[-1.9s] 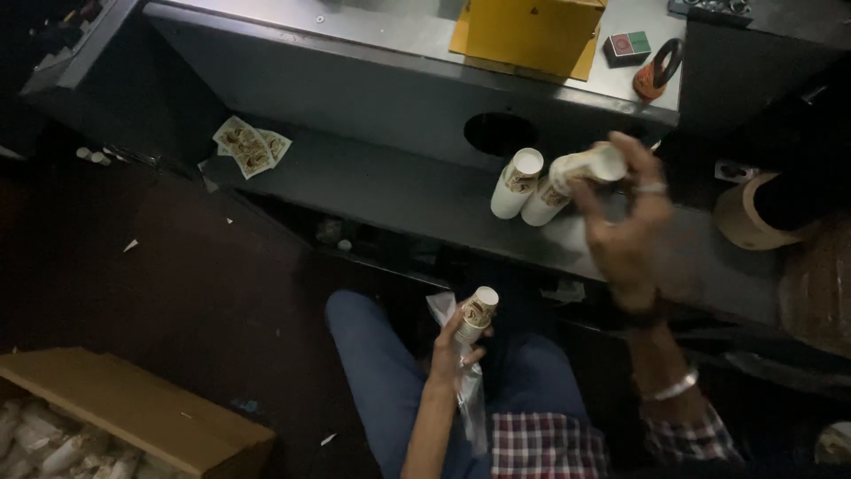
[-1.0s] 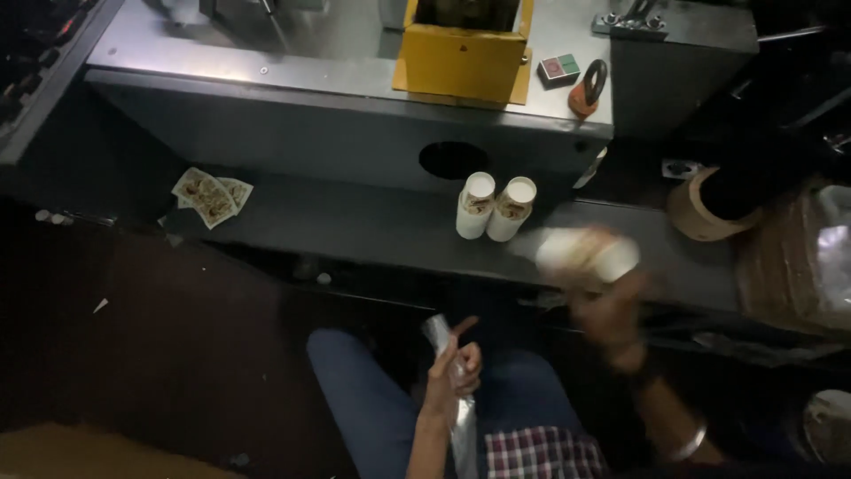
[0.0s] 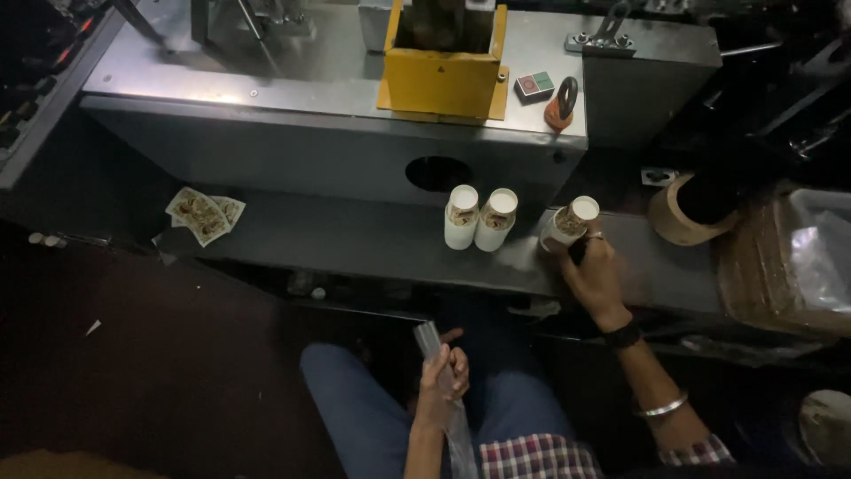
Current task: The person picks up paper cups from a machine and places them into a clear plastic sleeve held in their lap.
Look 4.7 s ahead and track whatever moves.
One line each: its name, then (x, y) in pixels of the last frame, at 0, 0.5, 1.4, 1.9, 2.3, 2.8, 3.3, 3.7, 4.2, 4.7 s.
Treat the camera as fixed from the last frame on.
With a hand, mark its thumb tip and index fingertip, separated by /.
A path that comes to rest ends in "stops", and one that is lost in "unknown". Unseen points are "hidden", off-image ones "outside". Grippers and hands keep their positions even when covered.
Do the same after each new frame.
clear plastic sleeves: (447, 397) (447, 397) (446, 399) (451, 402) (452, 401) (450, 400) (464, 389) (471, 385) (457, 391) (436, 394)
stack of printed paper cups: (496, 220) (496, 220) (535, 222) (535, 253) (538, 251) (523, 231) (512, 228) stops
stack of printed paper cups: (568, 225) (597, 197) stops
left hand: (444, 343)/(462, 332) (451, 353)/(461, 336) (454, 354)/(461, 336) (457, 357)/(463, 339) (460, 351)/(466, 337) (458, 351)/(464, 339) (487, 363)/(454, 330) (492, 406)/(485, 375) (456, 383)/(460, 398) (451, 381)/(456, 378)
right hand: (552, 243)/(575, 220) (557, 256)/(604, 216) (529, 232)/(545, 197) (519, 270)/(554, 247) (521, 271)/(555, 219) (506, 244)/(526, 211) (487, 343)/(507, 298) (468, 364)/(471, 355) (480, 364)/(475, 373) (470, 363)/(459, 358)

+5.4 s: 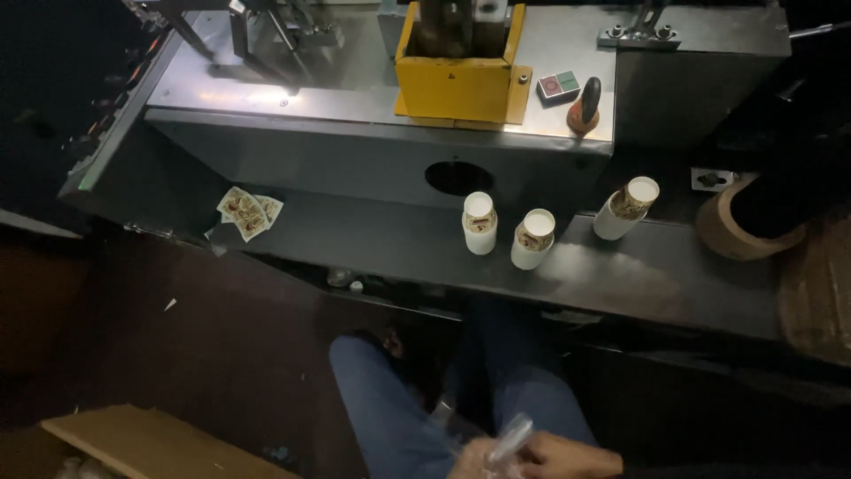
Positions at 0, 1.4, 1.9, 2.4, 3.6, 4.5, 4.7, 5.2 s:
clear plastic sleeves: (503, 448) (444, 421) hidden hidden (453, 375) (465, 396) (458, 395) (457, 393)
stack of printed paper cups: (533, 239) (465, 431) hidden hidden hidden hidden hidden hidden
stack of printed paper cups: (625, 209) (625, 209) (625, 209) (625, 209) (625, 209) (625, 209) (625, 209) (599, 241)
stack of printed paper cups: hidden hidden hidden hidden hidden (498, 340) (651, 247) (627, 212)
left hand: (474, 453)/(477, 452) (466, 431)/(468, 412) unknown
right hand: (515, 451)/(507, 447) (476, 368)/(464, 386) (448, 408)/(445, 384) (489, 391)/(486, 371) (757, 219)/(779, 161) (487, 353)/(500, 323) (588, 259)/(617, 234) (570, 255)/(605, 247)

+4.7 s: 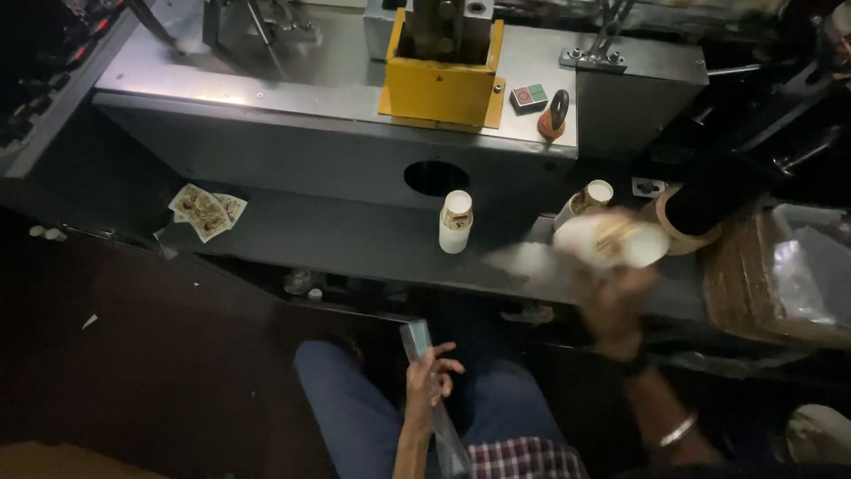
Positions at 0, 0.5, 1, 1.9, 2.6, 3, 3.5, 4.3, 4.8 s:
stack of printed paper cups: (585, 204) (563, 240) (457, 367) (439, 358) (439, 356) (438, 354) (455, 367) (570, 187) (570, 187)
stack of printed paper cups: (612, 242) (586, 215) (466, 327) (503, 237) (482, 225) stops
left hand: (428, 345)/(452, 344) (426, 344)/(444, 345) (435, 357)/(454, 354) (427, 354)/(451, 347) (426, 353)/(449, 346) (424, 352)/(450, 347) (423, 357)/(468, 363) (436, 353)/(458, 346) (436, 349)/(457, 344)
right hand: (558, 254)/(582, 232) (538, 254)/(566, 247) (450, 362)/(469, 328) (493, 261)/(511, 245) (485, 222)/(508, 181) (508, 266)/(524, 234) (451, 371)/(454, 335) (533, 257)/(573, 220) (476, 234)/(500, 197)

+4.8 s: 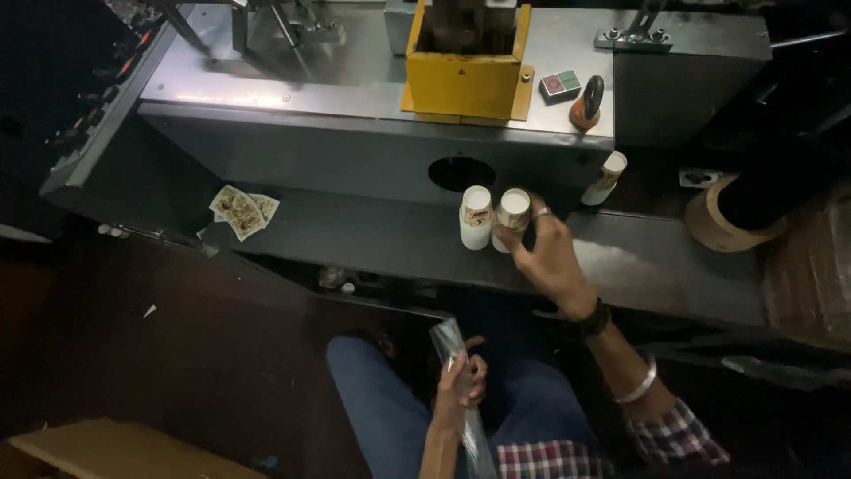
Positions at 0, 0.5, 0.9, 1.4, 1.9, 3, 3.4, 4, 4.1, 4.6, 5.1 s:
clear plastic sleeves: (464, 392) (461, 394) (464, 397) (463, 395) (463, 393) (440, 396) (427, 388) (460, 391) (443, 385) (442, 405) (485, 397)
stack of printed paper cups: (511, 220) (576, 228) (578, 266) (569, 261) (567, 242) (532, 239) stops
left hand: (460, 345)/(482, 340) (456, 348)/(481, 341) (459, 349)/(484, 342) (460, 350)/(484, 344) (463, 351)/(486, 345) (460, 407)/(430, 369) (438, 393)/(434, 390) (447, 384)/(460, 390) (462, 377)/(466, 369) (470, 421)/(475, 416) (487, 379)/(489, 384)
right hand: (499, 228)/(524, 189) (568, 242)/(580, 205) (566, 279)/(590, 250) (547, 282)/(591, 231) (544, 255)/(566, 222) (456, 390)/(458, 378) (466, 373)/(472, 381) (492, 358)/(486, 371) (478, 361)/(462, 355) (490, 384)/(493, 401) (531, 379)/(532, 386)

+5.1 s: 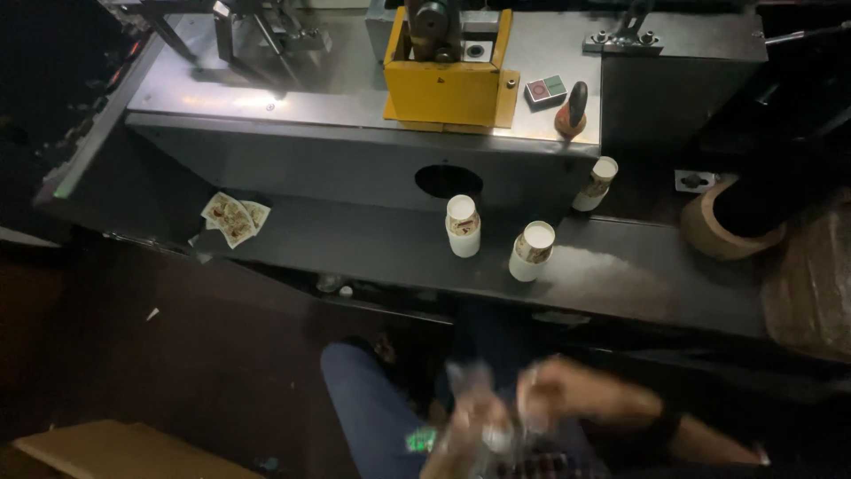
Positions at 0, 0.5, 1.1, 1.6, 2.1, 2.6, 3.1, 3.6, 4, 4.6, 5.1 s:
clear plastic sleeves: (481, 412) (519, 346) (451, 427) (437, 441) (458, 417) (473, 400) (468, 409) (458, 409) stops
stack of printed paper cups: (531, 251) (543, 285) hidden hidden hidden hidden hidden hidden hidden hidden hidden
left hand: (485, 393)/(487, 398) (521, 314)/(519, 299) (465, 427)/(465, 423) unknown
right hand: (527, 397)/(528, 404) (545, 276)/(549, 256) (494, 392)/(486, 415) (455, 453)/(450, 440) (458, 394)/(452, 385) (474, 350)/(456, 364) (457, 377)/(438, 396) (446, 379)/(449, 397) (449, 380)/(448, 382) (448, 391)/(451, 402) (446, 378)/(446, 386)

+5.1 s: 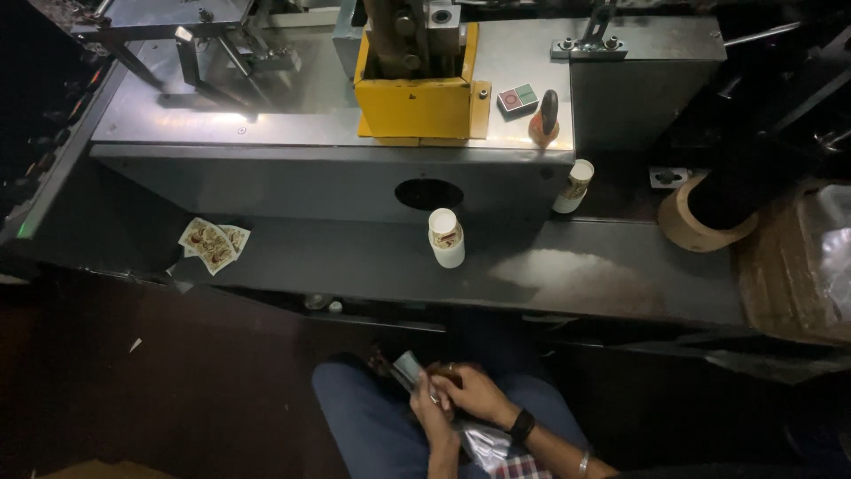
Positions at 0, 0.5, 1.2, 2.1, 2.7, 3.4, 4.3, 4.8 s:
right hand: (433, 380)/(435, 388) (438, 397)/(436, 406) (438, 402)/(438, 404) (431, 390)/(427, 372) (432, 389)/(429, 371) (432, 385)/(432, 370) (436, 373)/(441, 357) (437, 372)/(439, 357)

